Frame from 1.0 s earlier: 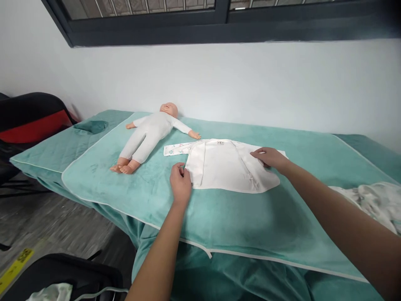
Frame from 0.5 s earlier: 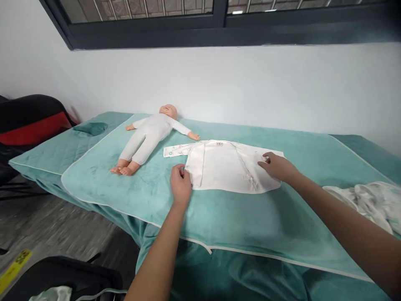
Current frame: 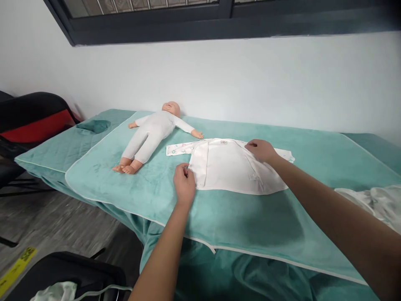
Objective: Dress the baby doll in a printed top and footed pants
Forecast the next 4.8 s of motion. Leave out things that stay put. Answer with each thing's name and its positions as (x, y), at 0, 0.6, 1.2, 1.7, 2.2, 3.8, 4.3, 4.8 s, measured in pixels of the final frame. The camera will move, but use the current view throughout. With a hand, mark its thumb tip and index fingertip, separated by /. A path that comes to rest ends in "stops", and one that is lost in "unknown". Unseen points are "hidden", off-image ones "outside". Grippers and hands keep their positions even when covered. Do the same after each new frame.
baby doll: (156, 130) (156, 130) (156, 130) (156, 130) (156, 130) (153, 130) (156, 123) (216, 142)
printed long-sleeved baby top: (227, 166) (227, 167) (225, 166) (226, 166) (226, 166) (235, 171) stops
left hand: (189, 172)/(189, 167) (189, 171)/(191, 168) (189, 171)/(191, 169) (189, 171)/(192, 168) (189, 170)/(192, 168) (146, 150)/(136, 141) (156, 153)/(150, 148) (227, 186)/(214, 177)
right hand: (247, 146)/(247, 148) (246, 145)/(243, 140) (245, 160)/(242, 152) (239, 142)/(239, 146) (240, 140)/(240, 141) (168, 115)/(175, 118) unknown

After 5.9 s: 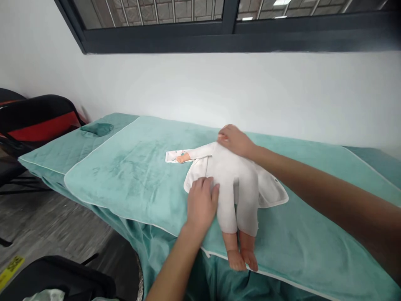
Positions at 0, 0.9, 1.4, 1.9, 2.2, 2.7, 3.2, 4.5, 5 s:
baby doll: (234, 170) (231, 169) (236, 171) (236, 171) (237, 168) (225, 171) (225, 172) (223, 173) (217, 167)
printed long-sleeved baby top: (238, 178) (231, 179) (227, 179) (232, 178) (233, 177) (229, 176) (228, 176) (232, 176) (232, 176)
left hand: (217, 186)/(214, 179) (198, 156)/(199, 158) (189, 152)/(190, 153) (198, 154)/(200, 156) (201, 154)/(202, 156) (213, 143)/(215, 146) (203, 164)/(200, 169) (253, 154)/(253, 146) (240, 146)/(247, 144)
right hand: (219, 140)/(219, 136) (199, 148)/(202, 148) (203, 153)/(208, 151) (222, 139)/(222, 138) (242, 140)/(245, 151) (227, 142)/(226, 147) (231, 146)/(229, 149) (253, 163)/(254, 158) (258, 157)/(261, 160)

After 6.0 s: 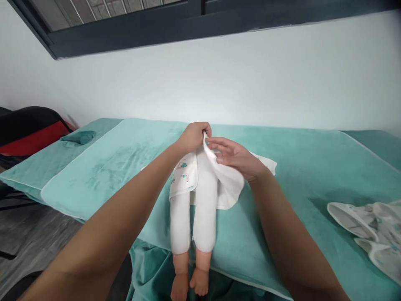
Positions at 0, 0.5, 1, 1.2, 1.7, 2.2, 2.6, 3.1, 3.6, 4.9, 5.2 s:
baby doll: (197, 171) (196, 178) (196, 178) (196, 178) (196, 178) (200, 167) (201, 162) (201, 164) (197, 167) (124, 277) (124, 277)
printed long-sleeved baby top: (210, 170) (198, 171) (198, 171) (198, 171) (199, 170) (202, 160) (204, 155) (205, 156) (201, 157) hidden hidden
printed baby pants: (375, 233) (375, 233) (375, 233) (375, 233) (375, 233) (375, 233) (375, 233) outside hidden hidden hidden
left hand: (206, 138)/(211, 140) (179, 155)/(181, 157) (165, 167)/(171, 164) (155, 167)/(157, 163) (154, 170)/(158, 170) (187, 163)/(188, 153) (189, 159)/(187, 152) (198, 181)/(193, 162) (193, 182)/(188, 163) (114, 170)/(117, 145) (110, 192)/(134, 127)
right hand: (217, 161)/(207, 144) (212, 148)/(212, 151) (212, 148)/(216, 159) (211, 149)/(217, 162) (226, 158)/(229, 174) (221, 169)/(219, 164) (222, 172)/(223, 164) (341, 217)/(358, 201) unknown

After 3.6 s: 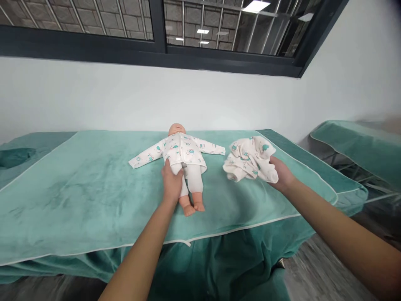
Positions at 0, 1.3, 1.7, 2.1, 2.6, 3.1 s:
baby doll: (183, 156) (184, 170) stops
printed baby pants: hidden (179, 166) (187, 177) (184, 186) (187, 191) (190, 192)
left hand: (181, 169)/(173, 157) (150, 143)/(147, 130) (175, 135)/(173, 114) (184, 139)/(186, 129) (175, 147)/(172, 149) (179, 160)/(180, 150)

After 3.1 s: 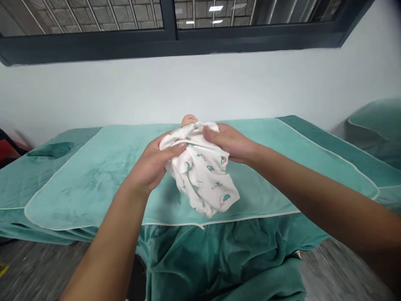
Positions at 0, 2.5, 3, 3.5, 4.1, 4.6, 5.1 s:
printed baby pants: (200, 169) (204, 205) (210, 198) (205, 185) (202, 174) (200, 177) (201, 171)
left hand: (191, 146)/(191, 138) (214, 188)/(214, 184) (223, 183)/(219, 172) (207, 166)/(209, 160) (198, 152)/(202, 148) (203, 156)/(201, 158) (204, 148)/(204, 151)
right hand: (198, 136)/(188, 143) (218, 189)/(212, 188) (219, 177)/(215, 177) unknown

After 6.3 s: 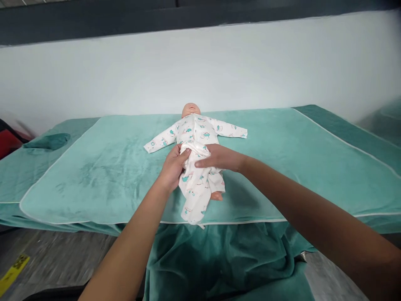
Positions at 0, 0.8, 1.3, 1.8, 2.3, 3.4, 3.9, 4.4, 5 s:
printed baby pants: (199, 179) (199, 177) (213, 205) (207, 207) (200, 196) (197, 173) (197, 173) (201, 177) (199, 176)
left hand: (194, 149)/(192, 147) (192, 155)/(191, 153) (199, 205)/(199, 199) (188, 198)/(191, 195) (185, 175)/(184, 174) (178, 156)/(181, 149) (175, 149)/(175, 145) (178, 141)/(180, 142) (171, 158)/(174, 155)
right hand: (195, 166)/(189, 158) (197, 175)/(189, 164) (206, 185)/(205, 184) (201, 190)/(205, 187) (197, 189)/(193, 181) (198, 163)/(201, 161) (200, 149)/(204, 149) (246, 139)/(248, 142) (217, 167)/(218, 167)

